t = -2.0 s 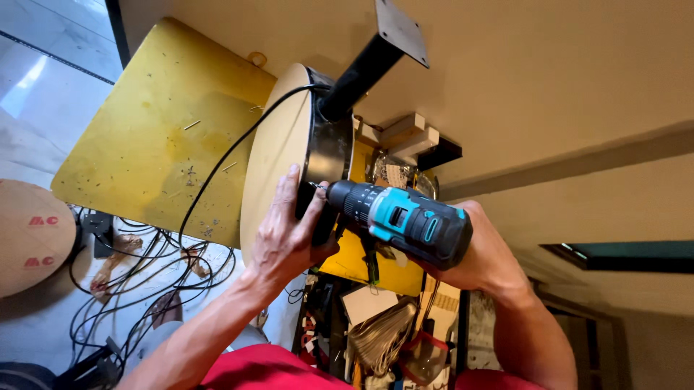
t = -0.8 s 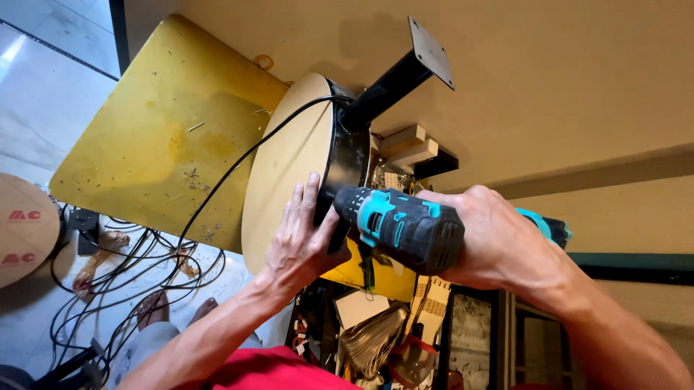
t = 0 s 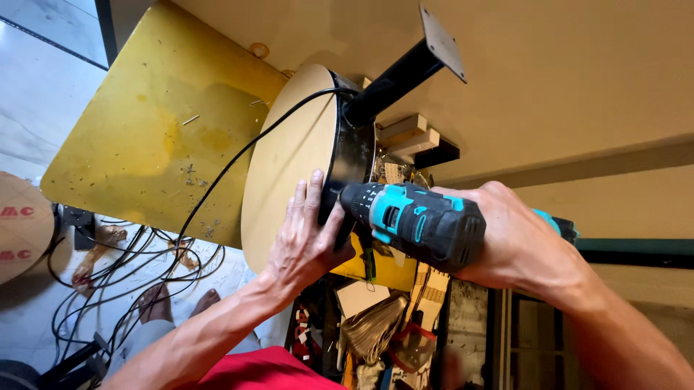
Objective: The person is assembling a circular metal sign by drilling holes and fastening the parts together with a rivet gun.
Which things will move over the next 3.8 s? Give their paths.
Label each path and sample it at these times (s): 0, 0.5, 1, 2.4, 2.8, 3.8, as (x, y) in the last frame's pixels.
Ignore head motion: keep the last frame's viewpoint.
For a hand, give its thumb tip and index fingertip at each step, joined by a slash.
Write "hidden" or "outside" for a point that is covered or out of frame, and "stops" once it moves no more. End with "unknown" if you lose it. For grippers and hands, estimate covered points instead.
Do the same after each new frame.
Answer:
teal and black cordless drill: (419, 220) (416, 222) (417, 224) (415, 228) (414, 227) (412, 232)

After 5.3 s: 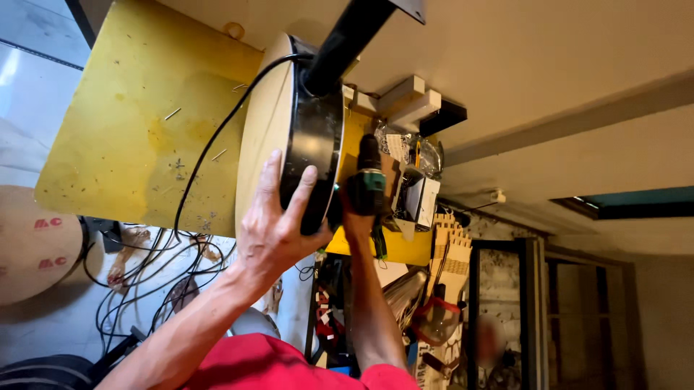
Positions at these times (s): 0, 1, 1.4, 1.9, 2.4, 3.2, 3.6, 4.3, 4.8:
round black-rimmed sign with mounting arm: (293, 144) (307, 145) (301, 147) (296, 147) (295, 148) (282, 145) (278, 144) (290, 145) (288, 144)
teal and black cordless drill: (369, 184) (360, 173) stops
black and green hand rivet gun: (378, 238) (378, 238) (378, 238) (378, 238) (378, 238) hidden hidden (366, 220) (353, 229)
small metal rivet: hidden hidden hidden hidden (438, 173) (302, 176) stops
left hand: (317, 213)/(314, 168) (325, 221)/(320, 180) (325, 221)/(322, 182) (324, 222)/(320, 183) (321, 222)/(317, 182) (324, 221)/(312, 188) (320, 220)/(312, 185) (319, 219)/(315, 177) (322, 219)/(317, 176)
right hand: (337, 182)/(347, 179) (401, 203)/(400, 197) (403, 198)/(398, 193) (400, 202)/(398, 203) (433, 175)/(434, 172) (306, 185)/(294, 171) (324, 189)/(302, 160) (336, 205)/(368, 208) (351, 211)/(372, 214)

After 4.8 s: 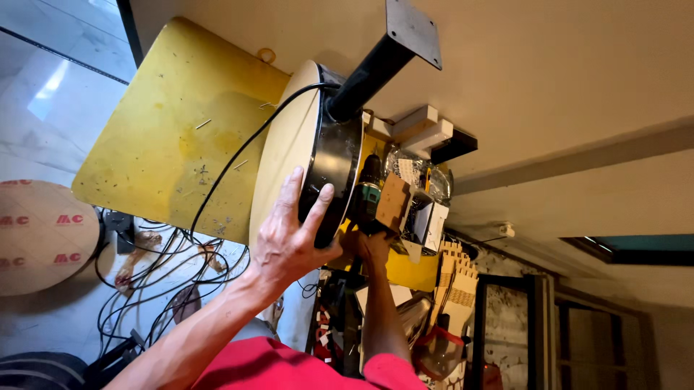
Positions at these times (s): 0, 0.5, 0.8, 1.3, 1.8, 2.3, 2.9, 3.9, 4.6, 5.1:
round black-rimmed sign with mounting arm: (309, 158) (312, 156) (310, 154) (306, 151) (304, 151) (301, 154) stops
black and green hand rivet gun: (360, 249) (376, 282) (377, 268) (370, 245) (370, 244) (383, 242) (381, 232) (383, 238) (380, 229) (395, 230)
left hand: (333, 230)/(333, 188) (332, 230)/(331, 184) (338, 230)/(332, 183) (344, 226)/(329, 181) (338, 227)/(331, 182) (332, 227)/(330, 187) (338, 228)/(328, 192) (335, 233)/(325, 200) (338, 229)/(325, 192) (337, 233)/(326, 194)
right hand: (359, 232)/(380, 237) (366, 295)/(374, 279) (368, 280)/(359, 258) (357, 246)/(349, 225) (354, 246)/(350, 228) (357, 247)/(357, 215) (354, 233)/(367, 239) (362, 252)/(368, 241) (350, 238)/(368, 238) (365, 243)/(369, 238)

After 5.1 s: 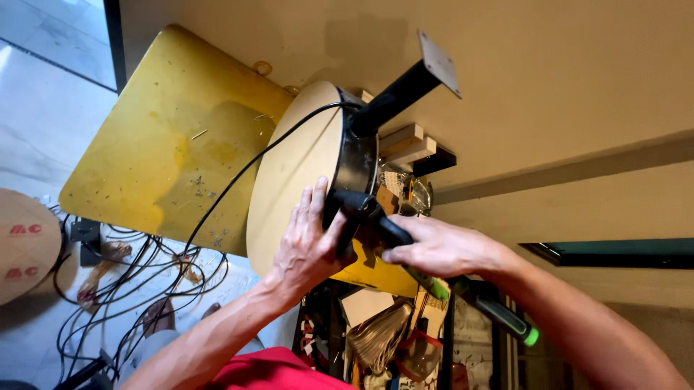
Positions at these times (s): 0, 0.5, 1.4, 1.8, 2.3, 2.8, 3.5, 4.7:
round black-rimmed sign with mounting arm: (316, 172) (313, 172) (311, 186) (311, 186) (311, 186) (319, 182) (330, 169) (339, 173)
teal and black cordless drill: (370, 210) (370, 210) (370, 210) (370, 210) (370, 210) (370, 210) (370, 210) (357, 205)
black and green hand rivet gun: (403, 242) (397, 253) (396, 302) (417, 323) (432, 341) (503, 344) (456, 303) (432, 228)
left hand: (348, 244)/(342, 208) (351, 243)/(342, 206) (422, 348)/(396, 295) (460, 319)/(442, 294) (449, 319)/(439, 307) (352, 258)/(353, 206) (340, 235)/(330, 186) (345, 244)/(341, 196)
right hand: (386, 255)/(384, 250) (378, 253)/(385, 250) (376, 251)/(382, 247) (363, 259)/(373, 238) (366, 255)/(386, 262) (408, 267)/(416, 280) (379, 275)/(370, 277) (342, 234)/(349, 230)

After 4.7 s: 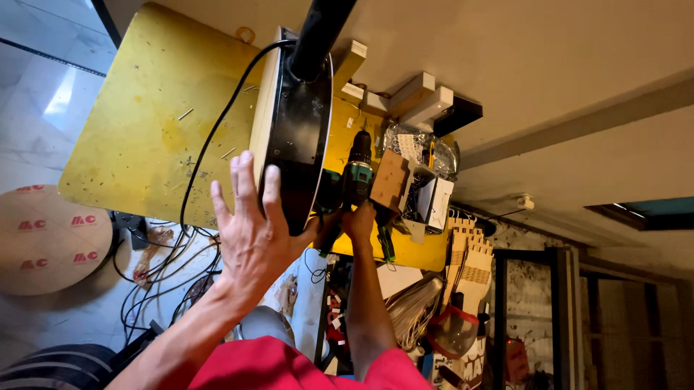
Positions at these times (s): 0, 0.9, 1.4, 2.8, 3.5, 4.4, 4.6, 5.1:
round black-rimmed sign with mounting arm: (291, 138) (284, 132) (274, 141) (279, 142) (279, 145) stops
teal and black cordless drill: (358, 175) (404, 211) (404, 234) (340, 182) (334, 190) (315, 215) (310, 220) (291, 229)
left hand: (309, 219)/(275, 163) (309, 211)/(298, 154) (305, 214)/(300, 165) (305, 213)/(302, 160) (305, 217)/(301, 162) (305, 221)/(300, 167) stops
right hand: (347, 208)/(355, 204) (380, 215)/(351, 218) (453, 229)/(460, 215) (408, 226)/(404, 215) (409, 223)/(400, 207) (398, 231)/(393, 213) (397, 234)/(393, 217) (395, 234)/(394, 223)

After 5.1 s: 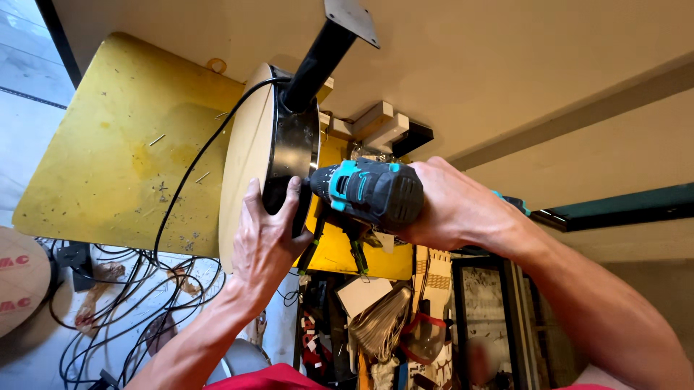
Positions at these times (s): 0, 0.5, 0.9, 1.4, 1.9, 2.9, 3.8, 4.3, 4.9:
teal and black cordless drill: (371, 191) (364, 189) (363, 187) (363, 186) (372, 190) (334, 176) stops
right hand: (394, 223)/(392, 215) (393, 223)/(396, 219) (397, 225)/(397, 217) (400, 225)/(399, 216) (424, 245)/(415, 231) (304, 183)/(314, 180) (384, 207)/(380, 204) (378, 210)/(374, 205) (391, 211)/(393, 209)

